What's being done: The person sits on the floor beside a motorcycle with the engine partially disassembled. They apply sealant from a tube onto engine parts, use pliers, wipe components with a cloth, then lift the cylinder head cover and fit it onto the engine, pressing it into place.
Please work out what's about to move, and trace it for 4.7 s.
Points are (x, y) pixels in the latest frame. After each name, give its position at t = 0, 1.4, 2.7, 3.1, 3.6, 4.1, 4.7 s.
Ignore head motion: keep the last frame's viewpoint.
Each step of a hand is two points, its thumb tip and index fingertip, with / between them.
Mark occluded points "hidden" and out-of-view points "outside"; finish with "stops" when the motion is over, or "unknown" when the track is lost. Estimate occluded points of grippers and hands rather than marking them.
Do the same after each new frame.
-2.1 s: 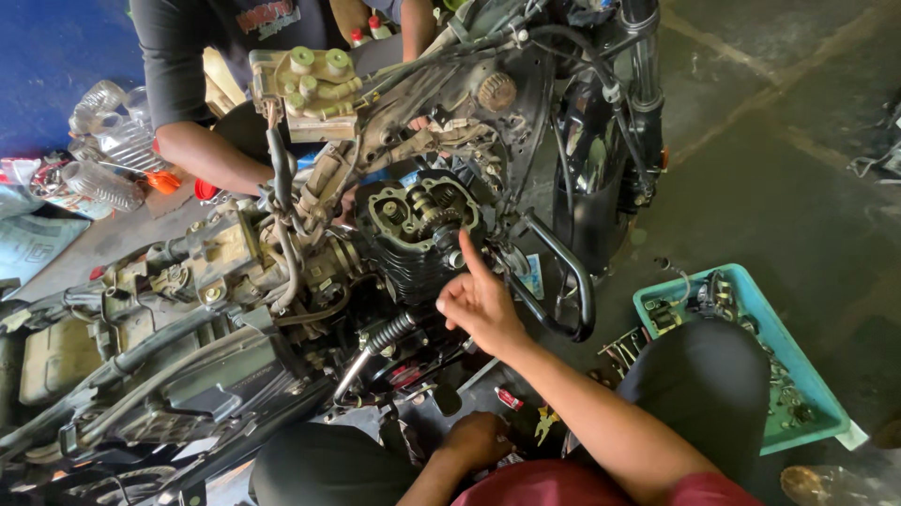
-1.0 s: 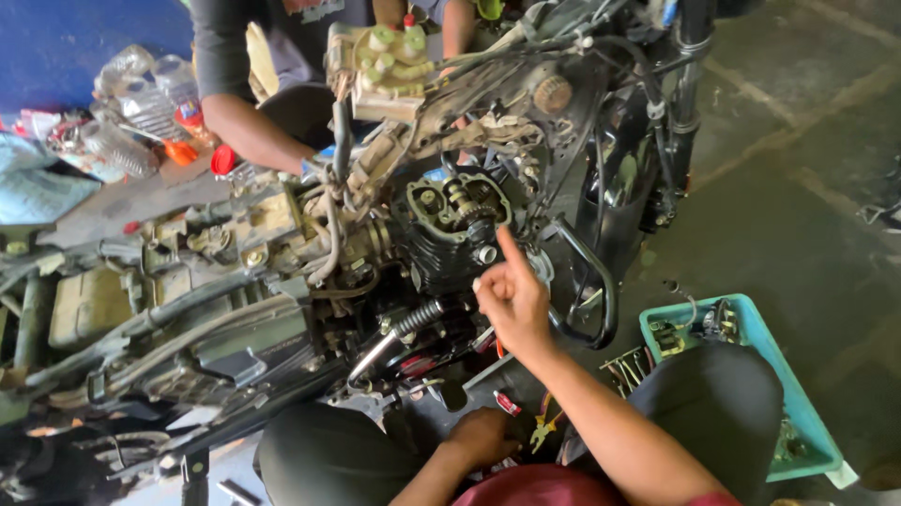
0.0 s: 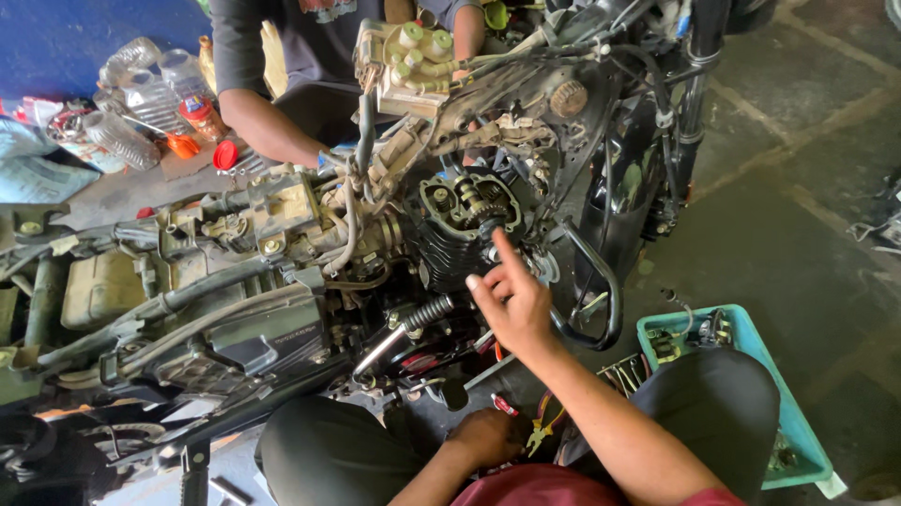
dirty grey-brown cloth: hidden hidden (486, 383) (506, 398) (552, 385) (487, 413) (528, 445)
left hand: (520, 454)/(516, 439) (524, 461)/(522, 448) (470, 384)/(487, 370) (511, 388)/(531, 380) (594, 449)/(606, 405) (509, 364)/(506, 352) (575, 428)/(564, 397)
right hand: (470, 279)/(499, 228) (628, 420)/(631, 377) (510, 462)/(502, 431) (542, 447)/(547, 398) (558, 367)/(550, 352) (577, 469)/(544, 395) (574, 446)/(578, 415)

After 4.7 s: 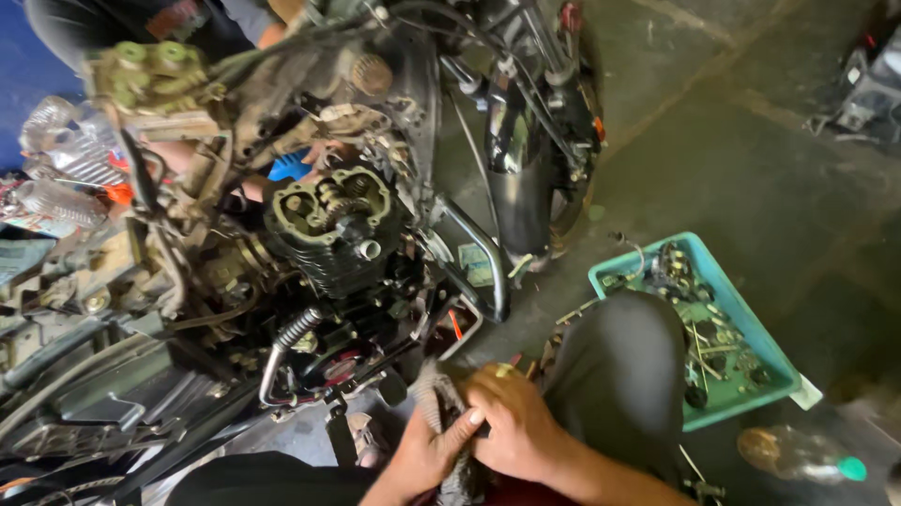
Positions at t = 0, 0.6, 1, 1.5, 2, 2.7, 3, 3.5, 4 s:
metal cylinder head cover: (672, 268) (672, 268) (672, 268) (668, 256) (599, 249) (382, 412) (354, 431) (377, 428) (482, 495)
dirty grey-brown cloth: (450, 429) (450, 410) stops
left hand: (464, 410)/(456, 380) (421, 441)/(417, 419) (455, 457)/(449, 446) (425, 461)/(424, 450) (473, 332)/(541, 340) (355, 377)/(389, 360) (353, 378)/(383, 362) (341, 382)/(370, 365) (362, 440)/(406, 418)
right hand: (464, 429)/(463, 397) (684, 438)/(694, 442) (651, 300)/(665, 298) (670, 256)/(683, 253) (663, 320)/(673, 303) (352, 487)/(316, 425) (354, 484)/(305, 419) (379, 427)/(372, 353) (487, 373)/(480, 348)

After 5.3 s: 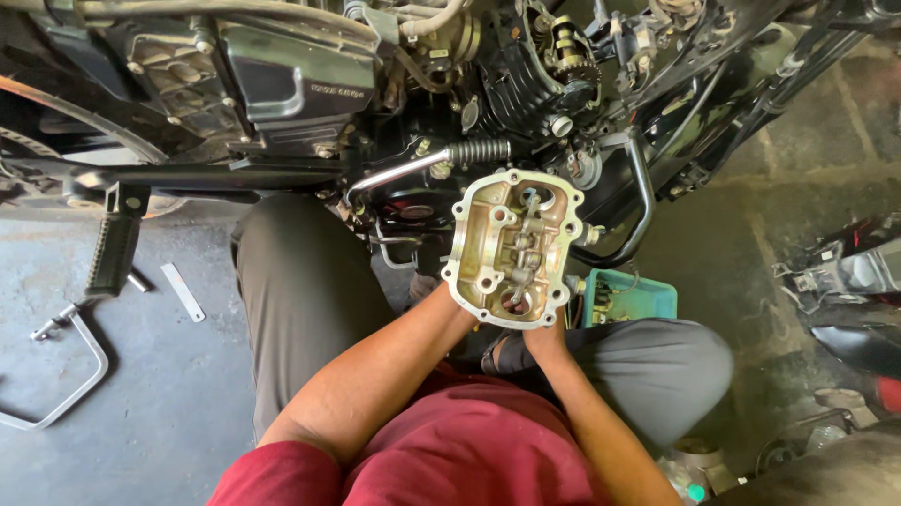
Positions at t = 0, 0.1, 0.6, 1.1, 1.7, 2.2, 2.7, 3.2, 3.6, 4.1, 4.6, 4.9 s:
metal cylinder head cover: (514, 249) (515, 246) (548, 291) (567, 298) (516, 239) (510, 239) (505, 242) (503, 243) (501, 250) (503, 255) (512, 254) (511, 253)
left hand: (514, 213)/(536, 212) (514, 215)/(536, 214) (536, 225)/(558, 222) (553, 225)/(581, 222) (502, 191)/(527, 188) (498, 186)/(524, 187) (501, 189)/(525, 189) (499, 196)/(525, 191) (495, 202)/(523, 190) (497, 195)/(536, 204) (511, 193)/(525, 209) (506, 195)/(523, 207)
right hand: (518, 294)/(537, 256) (516, 293)/(533, 256) (515, 312)/(533, 274) (519, 313)/(535, 279) (507, 291)/(525, 258) (515, 295)/(508, 290) stops

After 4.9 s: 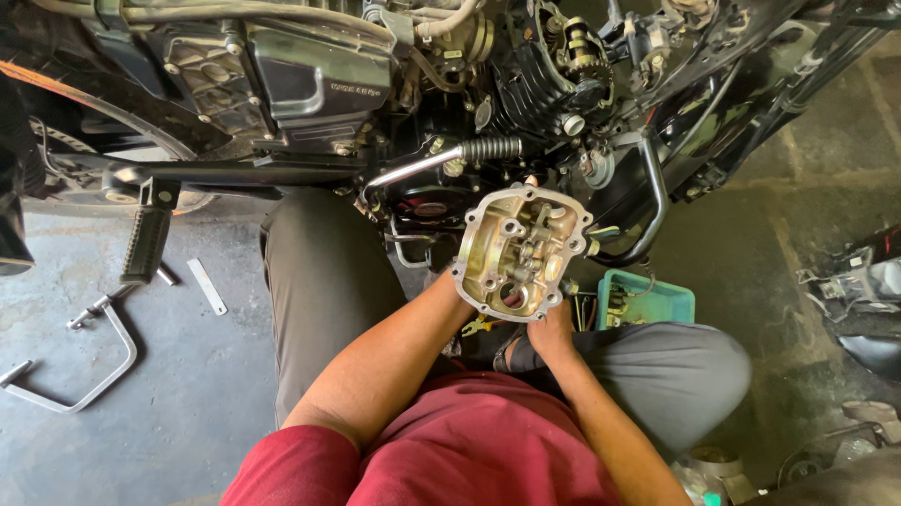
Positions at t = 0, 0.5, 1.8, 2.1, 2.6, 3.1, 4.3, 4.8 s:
metal cylinder head cover: (522, 253) (518, 248) (518, 246) (519, 248) (536, 264) (528, 276) (545, 288) (533, 286)
left hand: (517, 195)/(534, 207) (507, 198)/(531, 193) (514, 201)/(535, 203) (515, 205)/(535, 208) (541, 212)/(555, 220) (529, 235)/(541, 224) (514, 235)/(532, 253) (502, 230)/(535, 245)
right hand: (526, 299)/(516, 295) (523, 295)/(518, 284) (528, 297)/(517, 292) (530, 298)/(520, 290) (561, 264)/(545, 250) (560, 287)/(538, 270) (571, 291)/(550, 273) (593, 282)/(566, 280)

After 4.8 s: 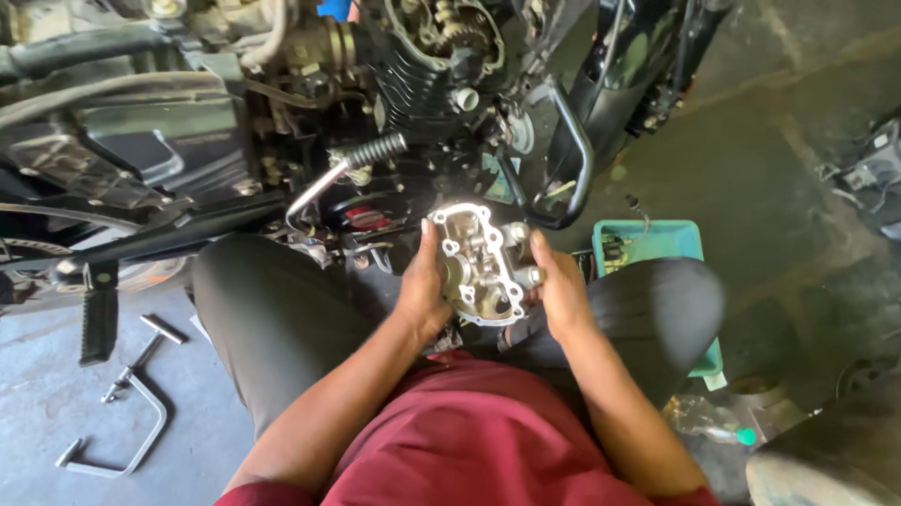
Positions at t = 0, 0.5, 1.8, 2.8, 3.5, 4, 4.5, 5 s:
metal cylinder head cover: (480, 264) (475, 262) (304, 300) (378, 304) (405, 275) (427, 247) (422, 233) (450, 183)
green-handled scraper blade: hidden hidden hidden hidden hidden (554, 348) (583, 315) (680, 205)
left hand: (425, 220)/(471, 224) (434, 244)/(464, 242) (241, 341)/(235, 331) (304, 317)/(344, 274) (361, 286)/(379, 246) (389, 262)/(399, 230) (391, 241)/(395, 205) (406, 184)/(418, 129)
right hand: (542, 244)/(520, 248) (498, 272)/(503, 244) (333, 299)/(319, 260) (413, 303)/(410, 268) (607, 351)/(621, 331) (599, 391)/(596, 388) (563, 333)/(561, 330) (657, 250)/(677, 196)

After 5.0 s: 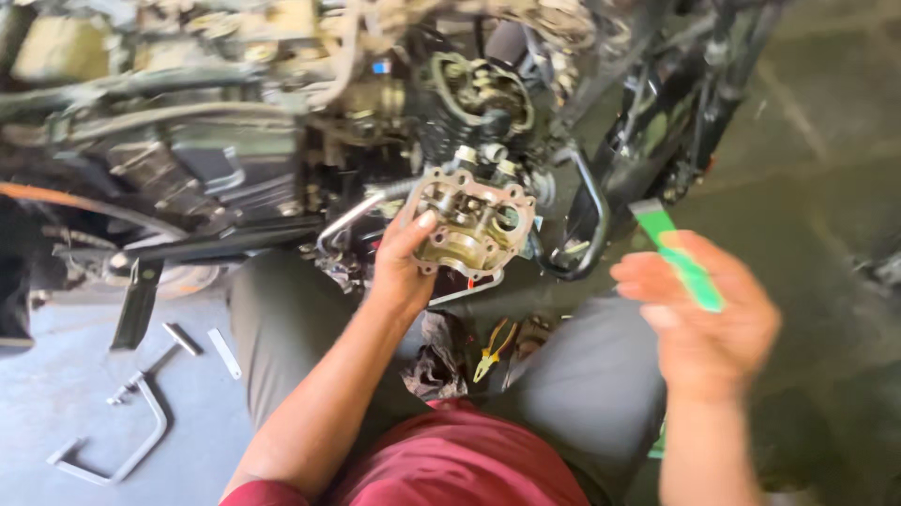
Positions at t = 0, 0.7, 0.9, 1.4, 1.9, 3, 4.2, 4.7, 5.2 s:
metal cylinder head cover: (469, 222) (413, 231) (414, 236) (427, 243) (419, 243) (435, 252) (409, 247) (420, 247) (461, 257)
green-handled scraper blade: (679, 256) (393, 234) (387, 224) (394, 211) (386, 234) (480, 276) (375, 245) (424, 259) hidden
left hand: (429, 217)/(446, 173) (384, 234)/(410, 195) (386, 238)/(412, 198) (395, 246)/(425, 201) (383, 247)/(417, 201) (380, 254)/(402, 227) (394, 267)/(407, 201) (391, 260)/(411, 206) (369, 256)/(433, 234)
right hand: (659, 300)/(679, 251) (410, 234)/(411, 213) (404, 224)/(410, 206) (407, 205)/(426, 201) (403, 232)/(415, 217) (492, 276)/(497, 255) (392, 231)/(396, 221) (439, 254)/(449, 232) (632, 412)/(630, 414)

